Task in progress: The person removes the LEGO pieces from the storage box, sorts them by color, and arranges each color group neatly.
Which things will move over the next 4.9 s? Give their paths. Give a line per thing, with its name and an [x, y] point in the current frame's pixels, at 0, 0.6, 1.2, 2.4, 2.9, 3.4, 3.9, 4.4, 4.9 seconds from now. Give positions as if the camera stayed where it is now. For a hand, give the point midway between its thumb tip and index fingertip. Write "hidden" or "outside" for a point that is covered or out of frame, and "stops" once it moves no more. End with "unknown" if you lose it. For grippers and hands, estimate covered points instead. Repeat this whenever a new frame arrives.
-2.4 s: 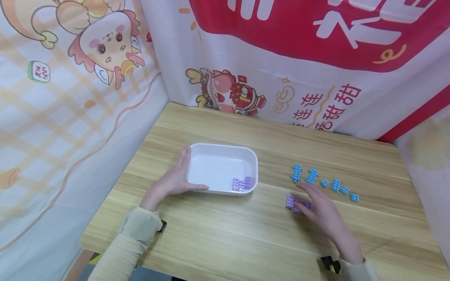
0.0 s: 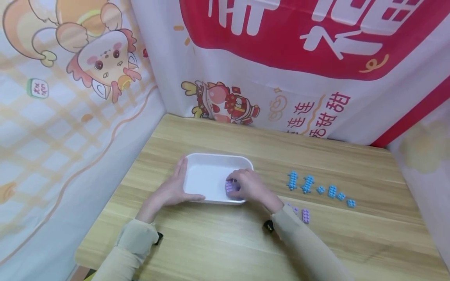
purple LEGO brick: [229, 187] [229, 185] [230, 182] [269, 200] [291, 207] [319, 215] [315, 218] stops
right hand: [225, 187] [223, 186] [225, 184] [262, 199] [285, 205] [312, 216] [307, 218] [302, 209] [276, 192]

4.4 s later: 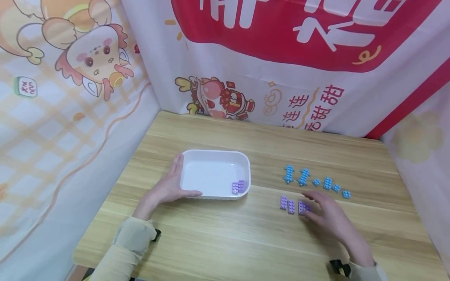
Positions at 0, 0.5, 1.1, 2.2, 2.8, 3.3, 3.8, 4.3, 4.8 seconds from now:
purple LEGO brick: [236, 188] [236, 188] [236, 188] [231, 182] [230, 178] [241, 181] [263, 191] [293, 200] [318, 207]
right hand: [298, 202] [271, 186] [242, 178] [226, 182] [225, 179] [234, 182] [257, 191] [286, 197] [310, 205]

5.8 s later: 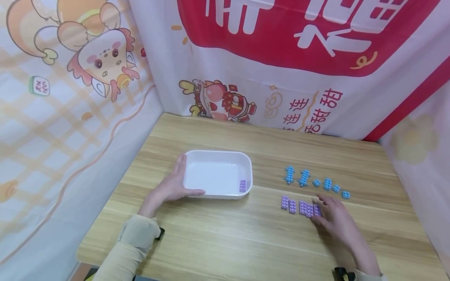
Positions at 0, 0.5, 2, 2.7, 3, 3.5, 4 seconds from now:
purple LEGO brick: [243, 186] [243, 186] [241, 180] [240, 178] [244, 177] [259, 183] [294, 195]
right hand: [311, 205] [286, 188] [235, 186] [235, 178] [238, 177] [253, 183] [288, 193]

